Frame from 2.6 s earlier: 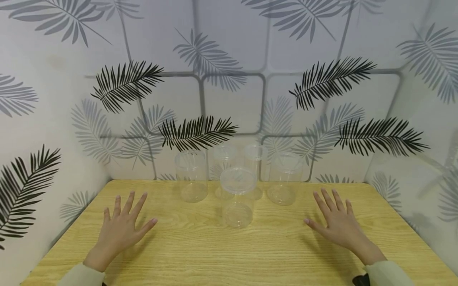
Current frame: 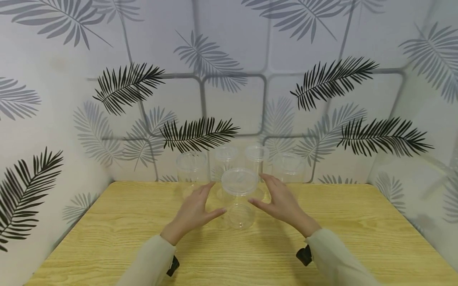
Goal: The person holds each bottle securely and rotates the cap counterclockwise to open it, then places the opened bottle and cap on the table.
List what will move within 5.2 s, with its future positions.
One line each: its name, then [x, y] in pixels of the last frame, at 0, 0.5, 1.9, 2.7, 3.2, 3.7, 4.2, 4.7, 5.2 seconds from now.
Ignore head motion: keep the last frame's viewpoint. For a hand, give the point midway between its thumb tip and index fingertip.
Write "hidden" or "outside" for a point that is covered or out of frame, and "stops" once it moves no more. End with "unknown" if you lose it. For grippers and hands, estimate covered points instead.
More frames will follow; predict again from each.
clear plastic jar: [239, 203] [239, 203] [238, 202] [238, 202] [238, 205] [238, 207] [239, 212] [236, 209] [235, 208]
left hand: [222, 191] [231, 188] [236, 187] [235, 187] [235, 189] [236, 191] [236, 194] [233, 191] [233, 190]
right hand: [254, 183] [249, 179] [247, 177] stops

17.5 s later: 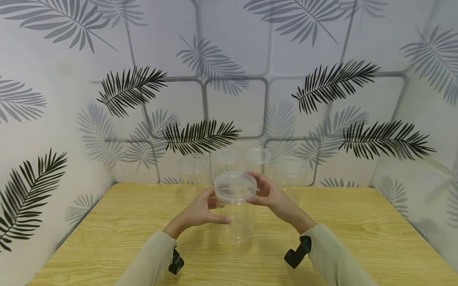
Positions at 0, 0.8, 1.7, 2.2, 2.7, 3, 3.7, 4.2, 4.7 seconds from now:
clear plastic jar: [235, 213] [235, 211] [235, 215] [235, 213] [236, 212] [235, 213] [236, 215] [228, 212] [205, 212]
round translucent plastic lid: [235, 186] [235, 184] [236, 188] [235, 186] [235, 184] [235, 186] [237, 185] [252, 176] [279, 184]
left hand: [232, 196] [231, 195] [232, 197] [231, 196] [232, 195] [232, 195] [231, 197] [224, 198] [204, 198]
right hand: [244, 182] [246, 181] [245, 181] [246, 181] [242, 181] [242, 182] [243, 179] [256, 174] [277, 178]

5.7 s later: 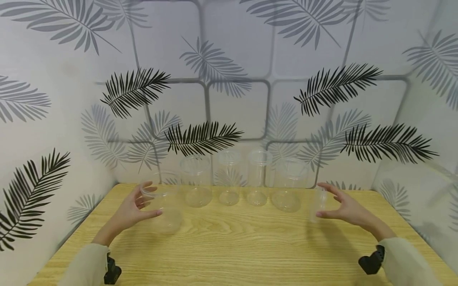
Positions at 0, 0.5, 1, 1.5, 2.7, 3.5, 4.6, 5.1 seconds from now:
clear plastic jar: [163, 205] [149, 202] [146, 200] stops
round translucent plastic lid: [318, 203] [334, 209] [338, 213] [339, 216] [344, 221] stops
left hand: [164, 191] [152, 191] [149, 190] [147, 189] [143, 187] [139, 174] [176, 173] [190, 177]
right hand: [312, 193] [323, 200] [323, 203] [319, 205] [323, 205] [320, 173] [262, 169] [239, 175]

